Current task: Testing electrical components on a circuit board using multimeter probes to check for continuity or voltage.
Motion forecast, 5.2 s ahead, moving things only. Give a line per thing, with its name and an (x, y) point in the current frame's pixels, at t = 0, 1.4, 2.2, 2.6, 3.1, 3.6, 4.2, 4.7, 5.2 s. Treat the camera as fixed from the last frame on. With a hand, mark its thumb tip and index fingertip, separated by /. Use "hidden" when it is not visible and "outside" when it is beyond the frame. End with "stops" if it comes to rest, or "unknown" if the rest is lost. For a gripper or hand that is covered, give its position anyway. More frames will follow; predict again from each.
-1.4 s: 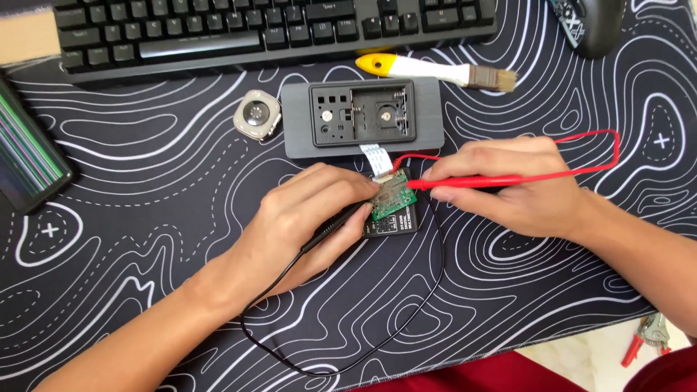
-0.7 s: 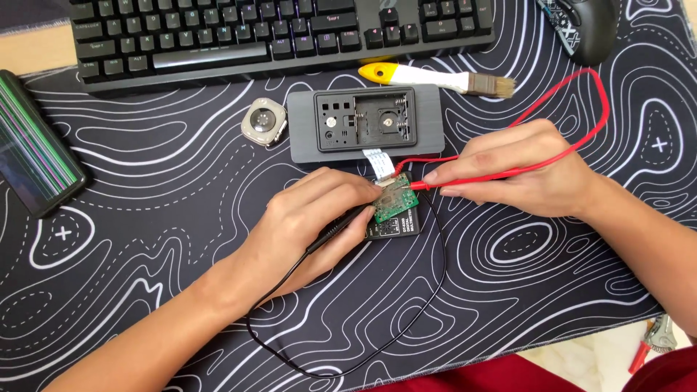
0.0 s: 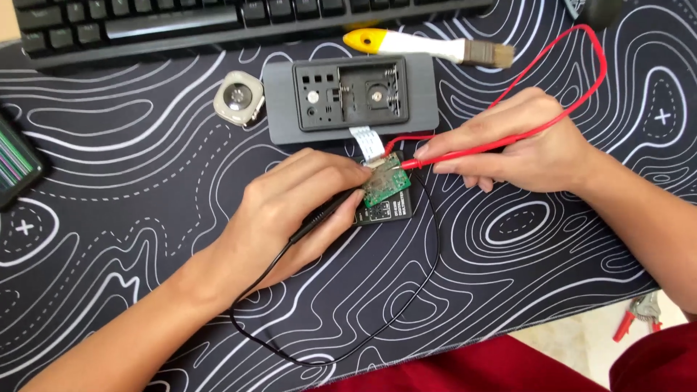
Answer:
black multimeter probe: (320, 216) (312, 210) (313, 209) (306, 210) (320, 207) (323, 206) stops
left hand: (363, 200)/(371, 180) (356, 195)/(363, 182) (355, 195)/(365, 182) (350, 196)/(357, 186) (362, 195)/(372, 175) (363, 192)/(370, 172) (362, 194)/(372, 173) (362, 195)/(372, 172) (367, 192)/(380, 172)
right hand: (442, 176)/(424, 151) (425, 181)/(413, 157) stops

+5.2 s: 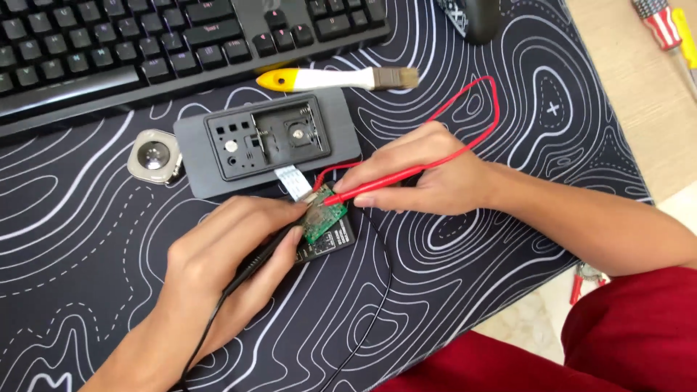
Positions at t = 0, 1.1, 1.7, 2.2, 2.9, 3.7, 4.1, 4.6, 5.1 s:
red multimeter probe: (372, 185) (377, 185) (386, 174) (466, 119) (404, 174) (382, 186) (383, 186) (391, 177) (392, 178)
black multimeter probe: (258, 259) (258, 262) (269, 253) (262, 259) (280, 250) (264, 255) (261, 254) (261, 260) (263, 254)
green circuit board with ribbon cable: (323, 213) (328, 212) (327, 208) (329, 209) (338, 211) (333, 207) (325, 209) stops
left hand: (298, 235)/(307, 213) (304, 234)/(312, 210) (306, 230)/(310, 209) (308, 232)/(312, 213) (315, 221)/(323, 204) (311, 231)/(314, 212) (303, 227)/(308, 213) (303, 231)/(305, 218) (303, 227)/(307, 209)
right hand: (359, 208)/(340, 183) (364, 208)/(342, 188) (373, 195)/(354, 175) (442, 137)/(481, 147) (397, 198)/(368, 186) (379, 204)/(350, 185) (377, 202)/(355, 190) (384, 198)/(363, 177) (384, 196)/(363, 177)

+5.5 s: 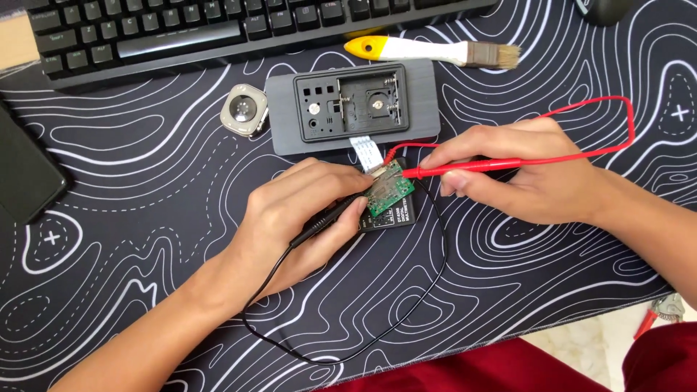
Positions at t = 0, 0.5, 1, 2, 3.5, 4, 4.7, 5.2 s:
left hand: (367, 202)/(374, 187) (368, 201)/(378, 177) (365, 204)/(377, 182) (372, 203)/(384, 177) (363, 202)/(367, 187) (363, 203)/(367, 188) (359, 206)/(356, 193) (358, 212)/(365, 199)

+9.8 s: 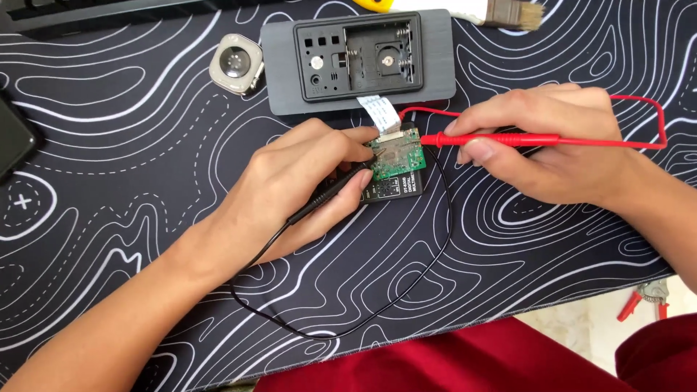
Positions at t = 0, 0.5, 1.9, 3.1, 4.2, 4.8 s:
left hand: (368, 177)/(360, 166) (369, 177)/(362, 166) (379, 180)/(377, 161) (365, 175)/(357, 168) (372, 173)/(369, 160) (365, 172)/(360, 164)

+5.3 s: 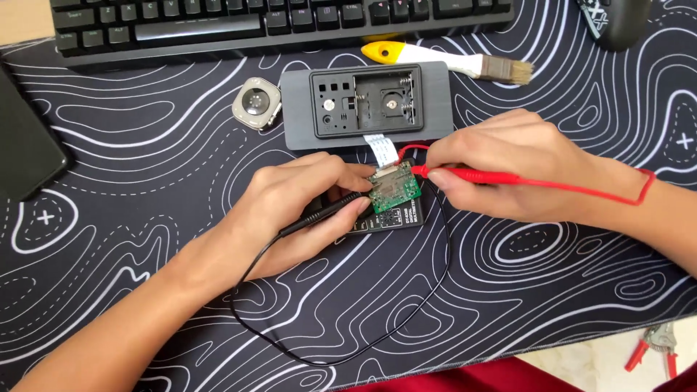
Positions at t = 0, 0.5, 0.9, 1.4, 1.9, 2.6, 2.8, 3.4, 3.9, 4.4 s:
red multimeter probe: (464, 174) (461, 190) (468, 191) (459, 183) (436, 185) (432, 191) (434, 185) (456, 211) (458, 209) (457, 204)
black multimeter probe: (317, 215) (309, 217) (307, 223) (302, 230) (310, 237) (309, 230) (309, 228) (316, 229) stops
green circuit board with ribbon cable: (393, 186) (390, 198) (387, 207) (384, 221) (388, 222) (388, 220) stops
black digital multimeter: (375, 210) (363, 194) (359, 197) (355, 204) (357, 211) (360, 229) stops
left hand: (365, 206)/(363, 194) (357, 215)/(363, 199) (357, 219)/(360, 207) (353, 232)/(351, 224) (362, 236)/(365, 221) (361, 226)/(359, 216) (361, 225)/(359, 215) (365, 225)/(363, 213) (364, 223)/(360, 213) (366, 226)/(365, 210)
right hand: (432, 174)/(435, 168) (434, 195)/(429, 185) (449, 201)/(434, 177) (441, 199)/(421, 182) (405, 257)/(408, 177) (397, 268)/(404, 184) (409, 238)/(405, 183) (426, 221)/(420, 205) (429, 215)/(421, 201) (429, 210)/(421, 199)

